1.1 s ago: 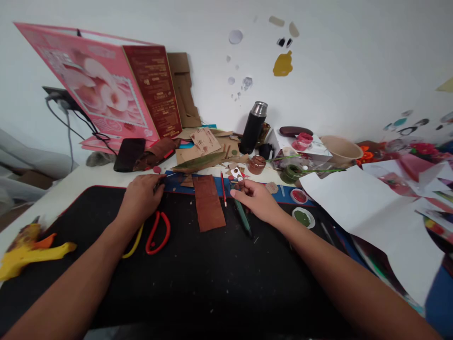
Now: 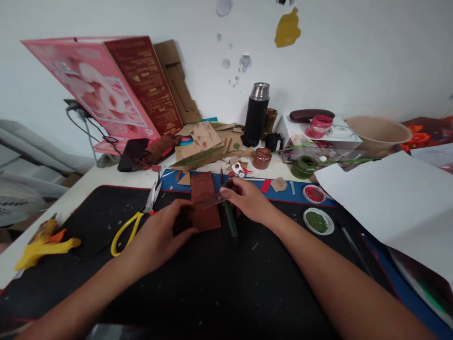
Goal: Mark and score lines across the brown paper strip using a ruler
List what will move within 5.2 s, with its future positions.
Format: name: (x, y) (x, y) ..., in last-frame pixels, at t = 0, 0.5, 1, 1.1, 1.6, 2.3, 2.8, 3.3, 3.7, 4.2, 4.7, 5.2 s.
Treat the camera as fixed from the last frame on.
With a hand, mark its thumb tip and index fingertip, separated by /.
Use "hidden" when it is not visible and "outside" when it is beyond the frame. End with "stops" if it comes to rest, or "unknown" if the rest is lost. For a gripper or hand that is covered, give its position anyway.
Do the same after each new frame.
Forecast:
clear plastic ruler: (208, 202) (210, 205) (198, 196) (197, 196) (202, 228) (206, 242) (204, 204) (206, 219) (213, 206) (209, 210) (210, 206) (213, 204)
dark green utility knife: (231, 218) (235, 215) (238, 221) (239, 219) (244, 201) (241, 213) (244, 203) (243, 213) (250, 207) (248, 204) (246, 205) (246, 200)
left hand: (194, 226)/(193, 206) (191, 225)/(195, 209) (177, 214)/(181, 208) (175, 215)/(182, 209) (185, 240)/(194, 226) (187, 252)/(194, 238) (178, 219)/(191, 204) (183, 219)/(200, 209) (198, 212)/(212, 200) (193, 233)/(200, 219) (191, 213)/(197, 209) (194, 216)/(201, 213)
right hand: (218, 188)/(225, 194) (226, 182)/(230, 187) (222, 187)/(226, 195) (222, 187)/(225, 195) (234, 174)/(234, 181) (222, 187)/(226, 195) (231, 175)/(232, 182) (223, 187)/(227, 195) (232, 181)/(235, 186) (232, 178)/(233, 181) (231, 177)/(231, 182) (234, 173)/(235, 180)

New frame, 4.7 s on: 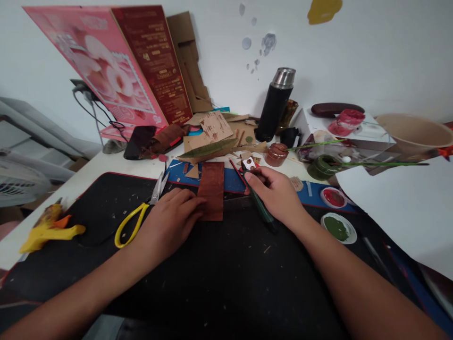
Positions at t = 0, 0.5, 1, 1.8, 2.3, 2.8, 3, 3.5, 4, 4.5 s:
dark green utility knife: (260, 205) (261, 200) (255, 203) (247, 200) (247, 202) (246, 198) (245, 197) (242, 193) stops
right hand: (245, 174)/(244, 179) (250, 169)/(248, 177) (241, 177)/(242, 183) (235, 183)/(236, 186) (236, 181)/(237, 187) (236, 179)/(238, 186) (236, 179)/(238, 185) (235, 177)/(236, 183) stops

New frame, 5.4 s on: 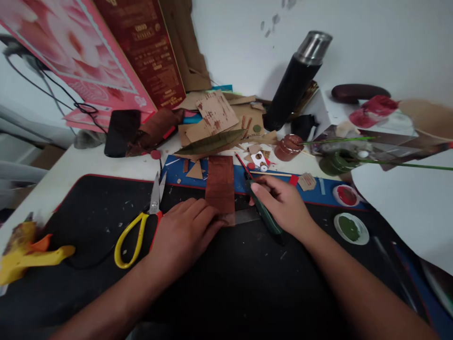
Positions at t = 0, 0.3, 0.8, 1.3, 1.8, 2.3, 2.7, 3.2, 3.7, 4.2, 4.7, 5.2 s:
brown paper strip: (221, 189) (221, 189) (232, 190) (234, 192) (236, 191) (243, 207) (239, 207) (222, 200) (219, 198) (208, 198) stops
clear plastic ruler: (232, 218) (230, 222) (236, 224) (232, 223) (233, 246) (241, 248) (241, 248) (256, 228) (252, 203) (248, 203) stops
dark green utility knife: (263, 210) (269, 215) (274, 218) (279, 209) (280, 204) (281, 207) (286, 208) (282, 211) (300, 195) (292, 197) (285, 196) (284, 196)
left hand: (222, 220)/(216, 219) (219, 225)/(217, 211) (236, 245)/(240, 227) (218, 235)/(232, 227) (222, 213)/(232, 219) (233, 205)/(246, 208) (232, 216)/(234, 210) (216, 210)/(221, 209) (213, 207)/(225, 203) (220, 207)/(226, 201) stops
right hand: (251, 185)/(250, 190) (254, 187)/(252, 193) (259, 188)/(254, 191) (271, 178)/(265, 185) (272, 173)/(267, 183) (273, 174)/(267, 185) (277, 175)/(270, 187) (270, 177)/(264, 186) (298, 159)/(289, 176) (286, 165)/(277, 175) (277, 169)/(273, 180) (277, 171)/(272, 179)

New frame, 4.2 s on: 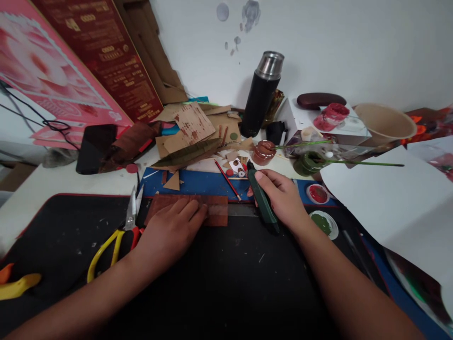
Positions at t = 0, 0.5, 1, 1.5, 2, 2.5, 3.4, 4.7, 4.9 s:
clear plastic ruler: (224, 210) (222, 209) (222, 207) (223, 208) (222, 208) (222, 207) (222, 208) (213, 212) (214, 211)
dark green utility knife: (263, 200) (256, 201) (256, 200) (255, 201) (255, 203) (254, 203) (252, 203) (250, 242) (259, 241)
left hand: (196, 217)/(204, 209) (195, 216)/(204, 208) (195, 215)/(205, 207) (195, 216)/(204, 208) (194, 217)/(207, 209) (194, 217)/(207, 209) (194, 218)/(207, 209) (200, 226)/(208, 215) (200, 225)/(208, 214)
right hand: (254, 171)/(250, 181) (247, 176)/(246, 186) (247, 177)/(246, 184) (246, 179)/(244, 185) (245, 180)/(244, 186) (243, 179)/(242, 186) (242, 178)/(241, 185) (237, 202)/(233, 220) (237, 214)/(234, 223)

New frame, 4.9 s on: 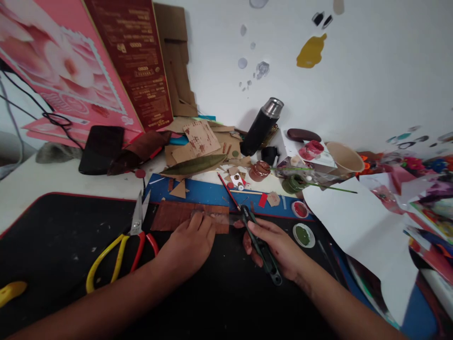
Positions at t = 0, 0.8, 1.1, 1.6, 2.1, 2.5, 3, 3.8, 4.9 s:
dark green utility knife: (261, 246) (247, 225) (248, 225) (249, 224) (248, 223) (249, 222) (250, 223) (260, 237) (253, 260)
right hand: (245, 222)/(238, 230) (234, 222)/(239, 225) (234, 219)/(239, 222) (234, 217)/(242, 222) (234, 217)/(241, 222) (235, 216)/(242, 222) (235, 217)/(241, 222) (246, 216)/(234, 225) (244, 266)/(245, 275)

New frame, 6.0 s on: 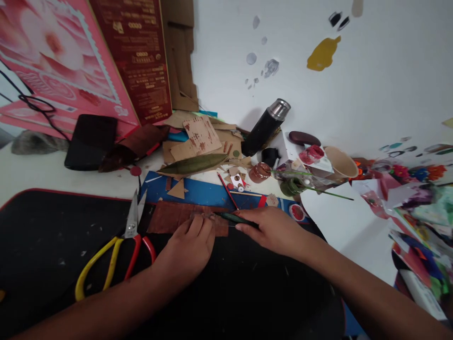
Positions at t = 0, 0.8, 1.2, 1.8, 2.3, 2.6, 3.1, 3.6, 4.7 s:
dark green utility knife: (237, 219) (234, 216) (232, 216) (229, 216) (231, 216) (236, 219) (230, 215) (229, 215) (226, 214)
right hand: (237, 227)/(229, 220) (237, 222)/(230, 215) (239, 221)/(233, 216) (240, 220)/(237, 217) (242, 220)/(240, 218) (247, 221)/(243, 219) (240, 219)/(236, 216) (239, 219)/(234, 215) (242, 216)/(237, 216)

